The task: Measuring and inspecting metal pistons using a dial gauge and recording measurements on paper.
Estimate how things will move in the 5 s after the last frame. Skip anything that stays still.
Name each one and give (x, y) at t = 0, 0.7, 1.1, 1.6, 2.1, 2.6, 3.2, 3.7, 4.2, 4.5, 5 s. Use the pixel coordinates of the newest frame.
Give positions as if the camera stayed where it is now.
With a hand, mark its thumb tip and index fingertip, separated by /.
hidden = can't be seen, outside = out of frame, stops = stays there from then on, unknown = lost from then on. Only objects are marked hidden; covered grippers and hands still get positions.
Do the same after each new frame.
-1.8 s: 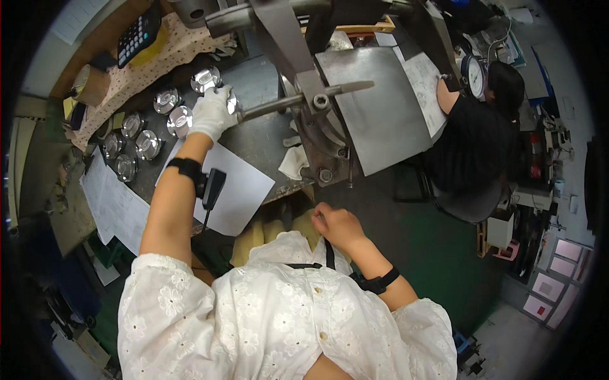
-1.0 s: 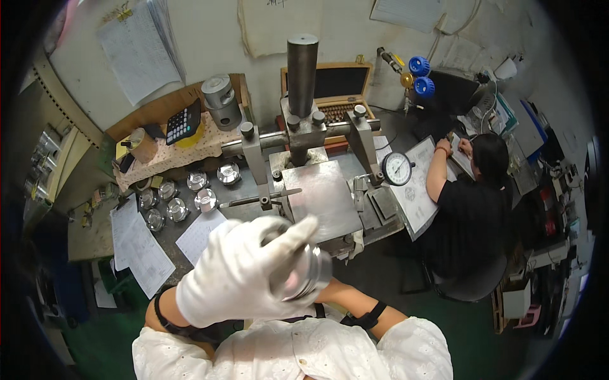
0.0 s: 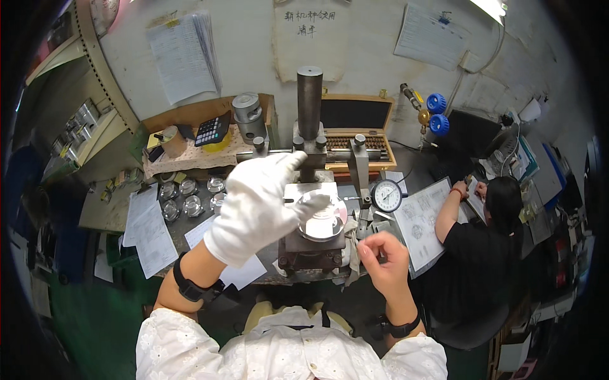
shiny metal piston: (322, 218) (315, 204) (315, 205) (319, 204) (318, 199) stops
left hand: (326, 200)/(301, 157) (240, 193)/(251, 189) (287, 206)/(280, 186) (315, 226)/(297, 187) (309, 221)/(294, 185) (314, 217)/(296, 183) stops
right hand: (353, 252)/(355, 245) (316, 227)/(333, 186) (338, 222)/(352, 197) (324, 225)/(343, 196) stops

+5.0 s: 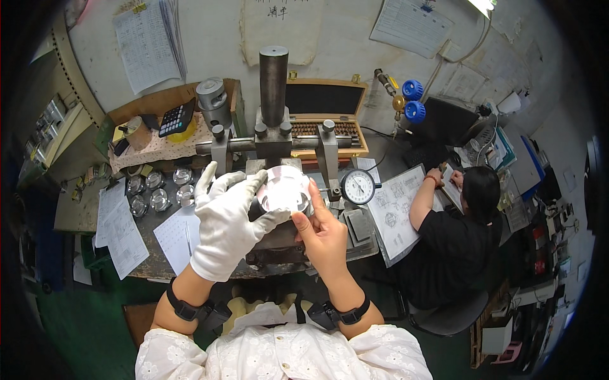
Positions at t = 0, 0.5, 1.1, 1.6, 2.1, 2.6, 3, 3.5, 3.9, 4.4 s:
left hand: (284, 214)/(258, 174) (283, 216)/(261, 176) (285, 215)/(258, 175) (283, 216)/(259, 176) (281, 215)/(259, 175) (278, 216)/(259, 175) (279, 215)/(259, 175) (277, 215)/(256, 175) (270, 215)/(248, 176) (265, 212)/(243, 175)
right hand: (292, 214)/(310, 184) (291, 216)/(310, 184) (291, 214)/(310, 183) (290, 214)/(309, 183) (290, 215)/(309, 184) (290, 215)/(309, 184) (290, 214)/(309, 183) (285, 215)/(304, 185) (278, 218)/(298, 183) (277, 218)/(297, 182)

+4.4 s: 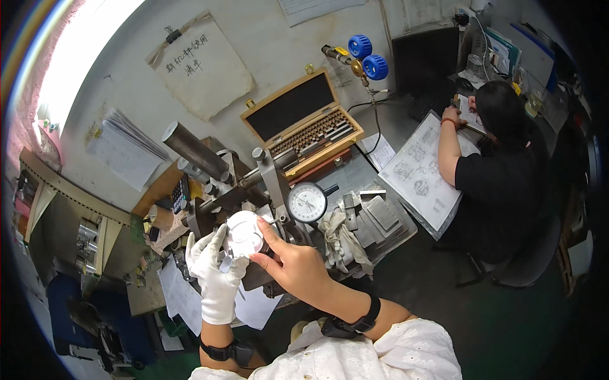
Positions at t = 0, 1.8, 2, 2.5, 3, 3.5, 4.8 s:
shiny metal piston: (245, 235) (243, 267) (253, 245) (259, 238) (244, 243) stops
left hand: (247, 255)/(222, 229) (251, 272)/(234, 258) (258, 251)/(247, 239) (265, 245)/(256, 233) (225, 287)/(214, 283) (235, 304)/(224, 295) (233, 307)/(225, 296)
right hand: (253, 259)/(261, 218) (269, 341)/(268, 336) (283, 332)/(284, 327) (289, 328)/(293, 324) (263, 297)/(266, 291) (256, 284)/(256, 276) (249, 269)/(254, 271)

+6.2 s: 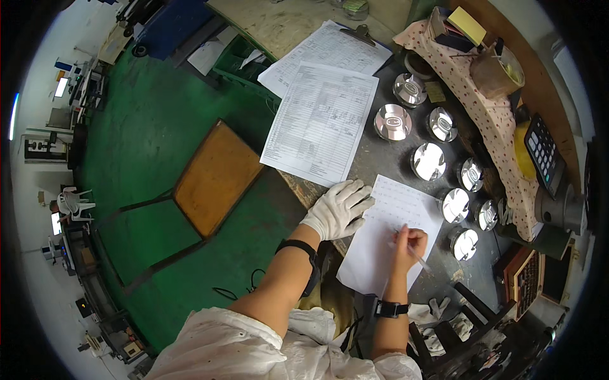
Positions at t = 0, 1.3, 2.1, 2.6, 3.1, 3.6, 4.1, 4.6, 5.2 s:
clear ballpoint pen: (413, 253) (381, 247) (383, 247) (385, 248) (388, 249) (386, 248) (404, 251) (433, 262) (427, 272)
right hand: (405, 228)/(408, 238) (370, 222)/(373, 237) (374, 224)/(376, 238) (376, 224)/(378, 238) (377, 225)/(378, 239) (376, 224)/(378, 238) (399, 237)/(404, 243) (418, 264)/(427, 266) (386, 256)/(392, 266)

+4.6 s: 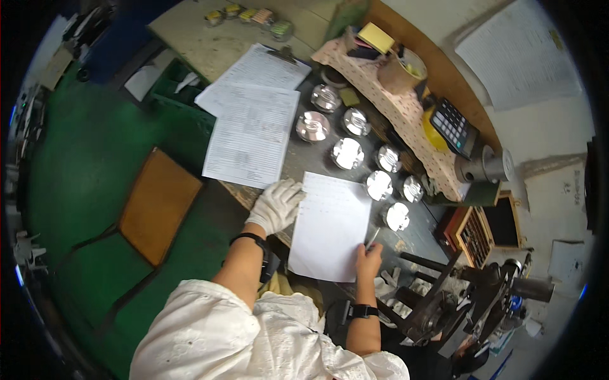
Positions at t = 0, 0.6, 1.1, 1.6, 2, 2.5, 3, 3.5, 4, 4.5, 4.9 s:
right hand: (361, 245)/(370, 246) (329, 244)/(337, 251) (334, 241)/(338, 251) (335, 241)/(340, 252) (331, 241)/(335, 250) (315, 245)/(318, 248) (320, 256)/(324, 256) (320, 268)/(329, 263) (327, 269)/(345, 248) (328, 268)/(348, 247) (324, 272)/(342, 253)

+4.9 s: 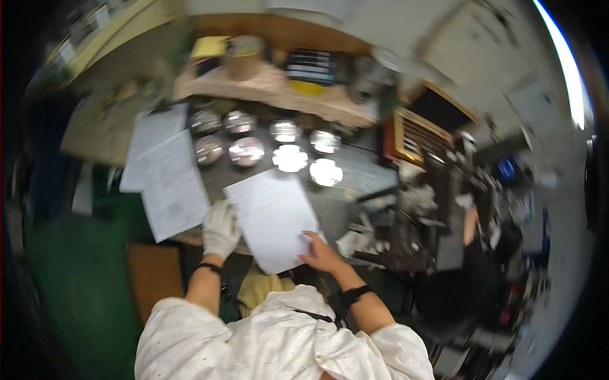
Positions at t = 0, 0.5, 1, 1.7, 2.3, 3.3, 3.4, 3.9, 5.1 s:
steel gauge block: hidden hidden (426, 216) (434, 229) (383, 270) (342, 287) (346, 287) (362, 298) hidden
left hand: (237, 223)/(233, 207) (226, 219)/(225, 204) (229, 231)/(216, 218) (376, 289)/(372, 284) (394, 282)/(388, 280) (355, 295)/(357, 290) (354, 294)/(357, 290) (371, 308)/(364, 301) (386, 286)/(380, 286)
right hand: (301, 258)/(306, 233) (346, 284)/(348, 285) (429, 227)/(429, 227) (438, 232)/(438, 230) (382, 280)/(380, 278) (355, 287)/(357, 284) (356, 286)/(358, 284) (430, 302)/(427, 301) (425, 140)/(424, 146)

